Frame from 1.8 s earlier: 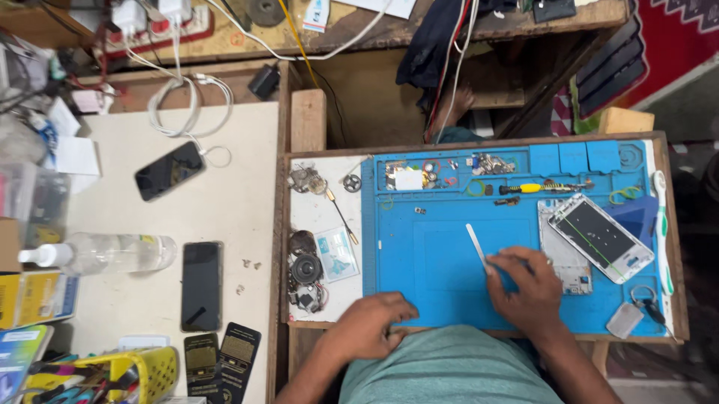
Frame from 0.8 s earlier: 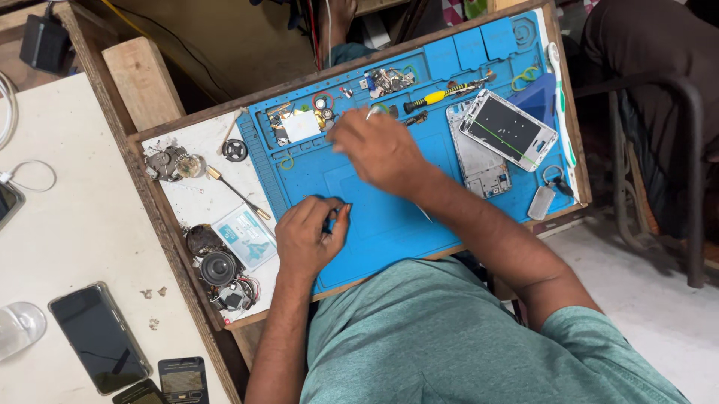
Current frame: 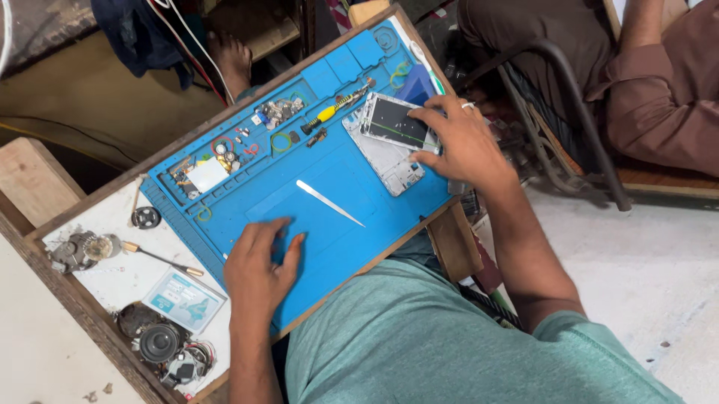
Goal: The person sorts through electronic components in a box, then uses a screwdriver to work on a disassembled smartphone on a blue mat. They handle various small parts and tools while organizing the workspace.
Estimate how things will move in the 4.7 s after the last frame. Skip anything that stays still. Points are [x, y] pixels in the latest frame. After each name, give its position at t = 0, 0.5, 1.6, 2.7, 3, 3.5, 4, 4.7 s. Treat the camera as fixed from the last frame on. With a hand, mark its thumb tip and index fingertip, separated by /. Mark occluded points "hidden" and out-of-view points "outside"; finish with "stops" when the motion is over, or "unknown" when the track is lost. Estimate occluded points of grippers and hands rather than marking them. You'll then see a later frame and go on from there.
metal tweezers: [329, 203] [340, 210] [270, 229] [197, 239] hidden hidden hidden hidden
white smartphone screen panel: [400, 123] [387, 143] [374, 159] [318, 197] [294, 227] [299, 224] [306, 222] [309, 227]
gray smartphone chassis: [383, 154] [383, 154] [376, 154] [320, 196] [296, 225] [306, 223] [312, 219] [316, 224]
left hand: [295, 240]/[287, 221] [317, 216]/[327, 196] [241, 258]/[233, 263] [260, 248]/[226, 227] [288, 233]/[237, 204] [288, 227]/[246, 199] [296, 218]/[262, 193] [329, 130]/[317, 131]
right hand: [410, 161]/[409, 111] [394, 181]/[399, 121] [383, 195]/[387, 148] [334, 230]/[331, 176] [315, 255]/[303, 197] [359, 103]/[352, 85] [359, 99]/[352, 90] [348, 120]/[342, 92]

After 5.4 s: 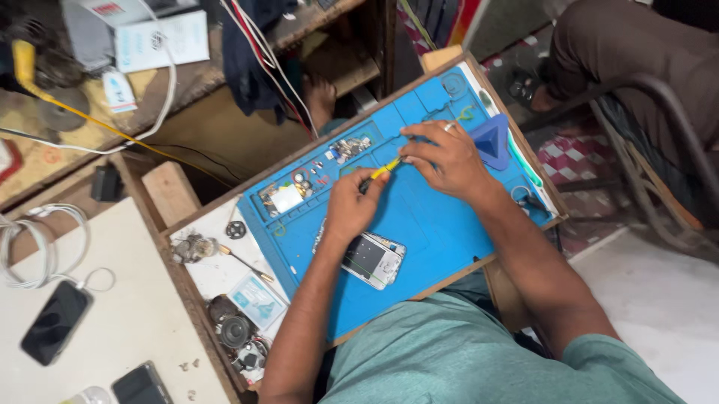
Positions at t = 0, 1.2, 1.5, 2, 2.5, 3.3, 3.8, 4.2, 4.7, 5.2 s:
yellow and black screwdriver: [383, 171] [343, 187] [354, 193] [348, 194] [350, 193] [354, 193] [356, 194] [360, 193] [367, 194] [368, 191]
left hand: [386, 175]/[384, 173] [345, 193]/[341, 186] [355, 200]/[352, 192] [355, 196]/[353, 189] [356, 196]/[354, 189] [360, 195]/[357, 191] [362, 195]/[358, 191] [363, 196]/[364, 198] [365, 197]/[367, 206] [362, 199]/[366, 208]
right hand: [406, 160]/[405, 152] [401, 150]/[381, 138] [408, 139]/[401, 129] [409, 138]/[408, 124] [405, 155]/[404, 151] [617, 222]/[612, 219] [458, 176]/[454, 167] [399, 157]/[391, 138] [404, 152]/[401, 147] [419, 144]/[415, 140]

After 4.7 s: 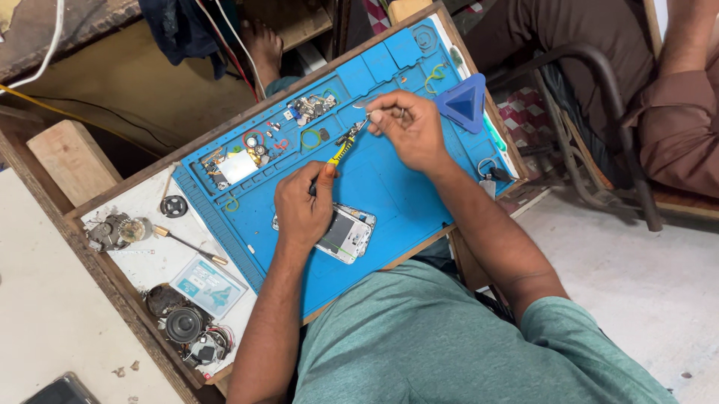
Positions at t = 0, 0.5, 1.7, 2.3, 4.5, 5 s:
yellow and black screwdriver: [336, 160] [337, 157] [324, 139] [247, 183] [262, 248] [262, 247]
left hand: [332, 164]/[333, 174] [329, 166]/[332, 177] [327, 146]/[314, 134] [249, 182]/[241, 176] [269, 258]/[257, 247] [270, 251]/[256, 245]
right hand: [373, 114]/[370, 107] [390, 104]/[384, 100] [387, 101]/[389, 93] [416, 85]/[418, 79] [344, 108]/[353, 106] [388, 75]/[381, 83]

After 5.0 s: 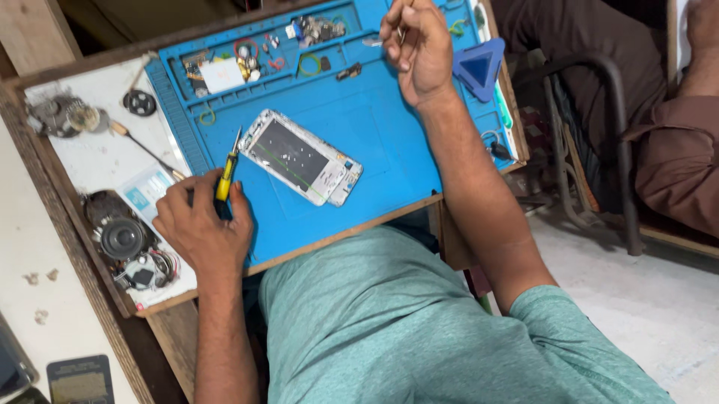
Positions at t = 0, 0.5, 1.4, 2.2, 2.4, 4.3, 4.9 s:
right hand: [401, 14]/[392, 22] [342, 61]/[340, 50] [356, 55]/[355, 44] [257, 71]/[250, 48] [236, 75]/[229, 51] unknown

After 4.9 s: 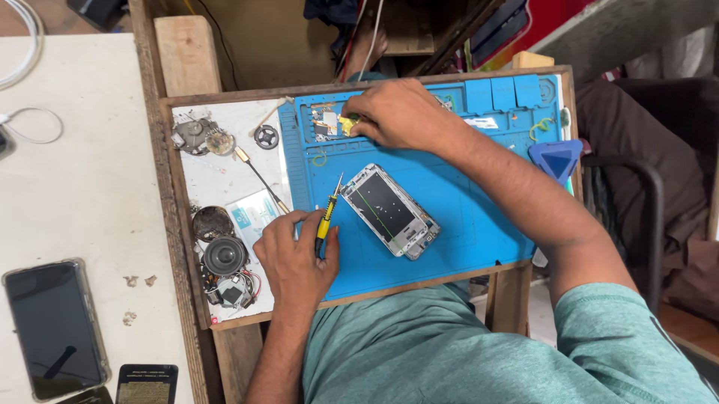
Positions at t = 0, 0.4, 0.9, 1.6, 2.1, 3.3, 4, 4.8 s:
small yellow plastic packet: [348, 125] [355, 114] [409, 112] [408, 104] hidden hidden hidden hidden
right hand: [355, 133]/[349, 114] [356, 112]/[364, 113] [416, 98]/[412, 105] [410, 117]/[406, 85] [416, 106]/[416, 94] [350, 124]/[356, 115] [446, 137]/[432, 126] [430, 135]/[443, 126]

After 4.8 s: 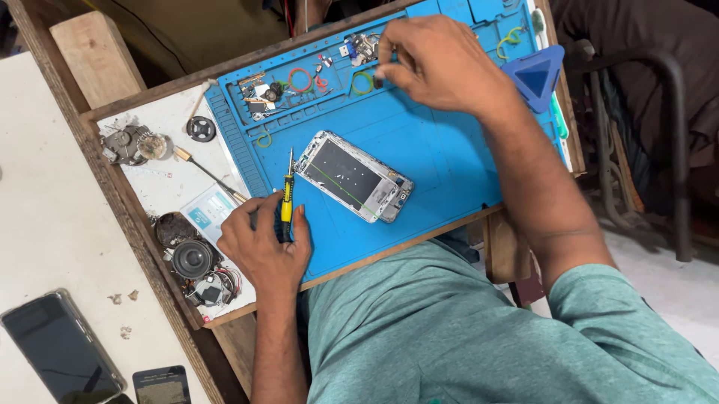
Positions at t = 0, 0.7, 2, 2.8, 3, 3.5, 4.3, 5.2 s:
small metal connector: hidden hidden hidden [359, 17] [356, 18] [368, 12] [400, 1] hidden
right hand: [382, 77]/[394, 63] [379, 75]/[378, 57] [325, 61]/[330, 54] [364, 19]/[374, 7] [360, 23]/[371, 12] [378, 14]/[375, 10] outside [408, 34]/[412, 25]

